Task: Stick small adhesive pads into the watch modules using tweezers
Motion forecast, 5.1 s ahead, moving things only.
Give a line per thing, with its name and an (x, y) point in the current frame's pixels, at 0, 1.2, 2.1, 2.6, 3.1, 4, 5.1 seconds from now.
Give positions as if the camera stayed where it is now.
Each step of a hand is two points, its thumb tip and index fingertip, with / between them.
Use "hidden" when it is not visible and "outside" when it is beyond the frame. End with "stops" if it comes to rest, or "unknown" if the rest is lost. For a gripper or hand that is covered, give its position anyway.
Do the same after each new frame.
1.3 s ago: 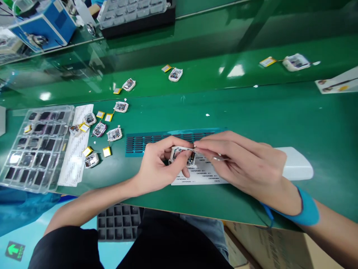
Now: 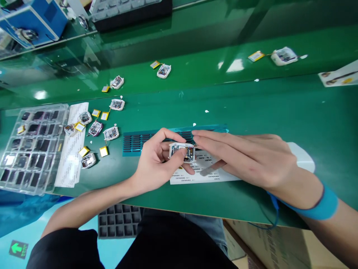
metal tweezers: (215, 166) (202, 178) (318, 160) (267, 163) (269, 164) (271, 157) (306, 141)
white watch module with yellow battery: (182, 152) (184, 156) (211, 197) (207, 187) (207, 186) (198, 165) (201, 168)
left hand: (197, 151)/(183, 144) (193, 150)/(182, 152) (217, 203)/(216, 195) (207, 187)/(211, 184) (206, 185)/(213, 181) (201, 175)/(215, 154) (203, 174)/(218, 162)
right hand: (210, 152)/(191, 140) (204, 165)/(186, 150) (307, 143)/(261, 169) (246, 159)/(243, 181) (245, 160)/(243, 181) (247, 148)/(226, 161) (288, 135)/(265, 134)

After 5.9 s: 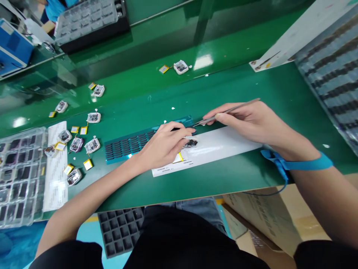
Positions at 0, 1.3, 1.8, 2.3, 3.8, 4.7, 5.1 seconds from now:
metal tweezers: (225, 113) (184, 147) (177, 160) (175, 159) (179, 157) (190, 150) (186, 149)
white watch module with yellow battery: (189, 142) (114, 132) (107, 134) (108, 137) (82, 100) stops
white watch module with yellow battery: (99, 90) (99, 90) (99, 90) (99, 90) hidden (79, 87) (162, 143)
left hand: (186, 141)/(194, 138) (139, 127)/(141, 133) (141, 130)/(130, 140) (145, 133)/(134, 141) (82, 95)/(84, 98) (83, 82)/(82, 86) (168, 145)/(170, 134)
right hand: (211, 118)/(207, 129) (173, 145)/(153, 137) (171, 153)/(153, 154) (173, 150)/(144, 150) (180, 148)/(154, 150) (179, 143)/(161, 147) (170, 141)/(164, 137)

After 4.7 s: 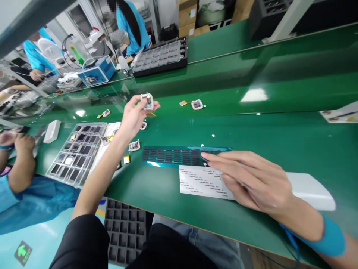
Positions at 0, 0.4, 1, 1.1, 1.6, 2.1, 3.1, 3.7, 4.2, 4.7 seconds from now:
metal tweezers: (235, 178) (228, 175) (222, 188) (223, 188) (230, 186) (229, 190) (221, 189) (230, 190) (228, 181) (290, 183)
white watch module with yellow battery: (147, 102) (199, 162) (197, 164) (197, 165) (196, 174) (196, 174) (195, 170) (197, 172) (202, 179) (219, 195)
left hand: (151, 99)/(149, 101) (209, 166)/(211, 157) (194, 165)/(206, 160) (194, 166)/(205, 161) (203, 171)/(209, 176) (203, 172)/(208, 177) (199, 172)/(196, 166) (200, 172)/(194, 171) (211, 183)/(205, 178) (210, 191)/(214, 192)
right hand: (222, 168)/(205, 165) (211, 164)/(207, 158) (207, 172)/(202, 168) (210, 173)/(203, 170) (212, 169)/(205, 168) (216, 170)/(207, 167) (222, 175)/(205, 164) (212, 171)/(200, 167) (215, 169)/(211, 174) (256, 173)/(253, 174)

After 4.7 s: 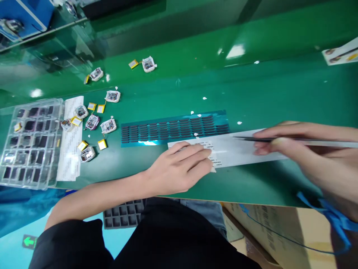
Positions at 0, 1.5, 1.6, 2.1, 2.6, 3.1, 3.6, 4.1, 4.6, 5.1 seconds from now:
metal tweezers: (291, 141) (286, 128) (274, 125) (258, 130) (259, 133) (308, 116) (287, 116) (311, 99) (242, 150) (228, 163)
white watch module with yellow battery: (211, 167) (197, 149) (197, 148) (194, 150) (194, 150) (211, 150) (236, 137) hidden hidden (172, 110)
left hand: (202, 165)/(205, 165) (195, 155)/(211, 143) (197, 159)/(211, 139) (197, 160)/(208, 136) (197, 156)/(209, 137) (204, 150)/(214, 146) (217, 133)/(224, 133) (218, 116)/(227, 115) (170, 103)/(174, 109) (187, 116)/(163, 124)
right hand: (255, 136)/(245, 137) (243, 130)/(231, 154) (228, 131)/(217, 157) (215, 133)/(206, 155) (212, 138)/(200, 152) (256, 118)/(243, 123) (248, 125)/(233, 130) (260, 95)/(247, 89) (220, 132)/(200, 121) (217, 143)/(196, 138)

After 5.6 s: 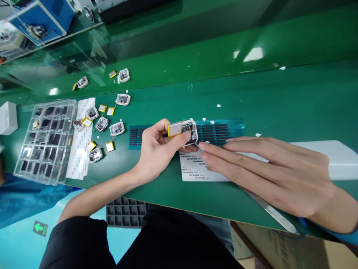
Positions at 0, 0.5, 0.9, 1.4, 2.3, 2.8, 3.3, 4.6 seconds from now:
metal tweezers: (242, 187) (248, 184) (258, 183) (257, 177) (247, 175) (246, 173) (244, 171) (223, 164)
white watch module with yellow battery: (187, 132) (190, 131) (192, 132) (143, 67) (129, 68) stops
white watch module with yellow battery: (124, 75) (124, 75) (124, 75) (109, 90) (99, 101) (105, 105) (109, 105) (200, 152)
left hand: (199, 132)/(172, 139) (199, 132)/(187, 123) (198, 135)/(191, 123) (141, 74)/(142, 70) (103, 98)/(107, 90) (105, 106)/(105, 102) (108, 113)/(109, 101) (216, 146)/(193, 144)
right hand: (225, 161)/(201, 160) (225, 160)/(208, 149) (227, 156)/(212, 148) (226, 147)/(230, 142) (224, 151)/(207, 148) (222, 152)/(208, 148) (220, 150)/(210, 146) (220, 148)/(205, 146)

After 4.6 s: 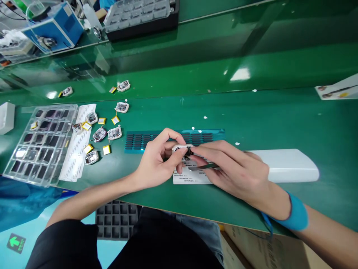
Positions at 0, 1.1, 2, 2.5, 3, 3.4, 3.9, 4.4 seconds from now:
metal tweezers: (206, 167) (212, 170) (195, 177) (212, 160) (236, 145) (270, 157) (255, 153) (283, 138)
white watch module with yellow battery: (182, 152) (184, 158) (182, 154) (184, 159) (194, 167) (201, 183) (196, 172) (189, 159)
left hand: (198, 150)/(182, 148) (198, 157)/(195, 158) (189, 158)/(184, 156) (189, 160)/(183, 162) (200, 176)/(203, 166) (195, 180)/(195, 184) (197, 177)/(194, 177) (193, 162)/(202, 155)
right hand: (204, 153)/(191, 150) (213, 150)/(195, 147) (205, 162)/(187, 150) (197, 157)/(187, 156) (213, 150)/(205, 163) (244, 151)/(236, 169) (230, 152)/(227, 168) (248, 133)/(232, 154)

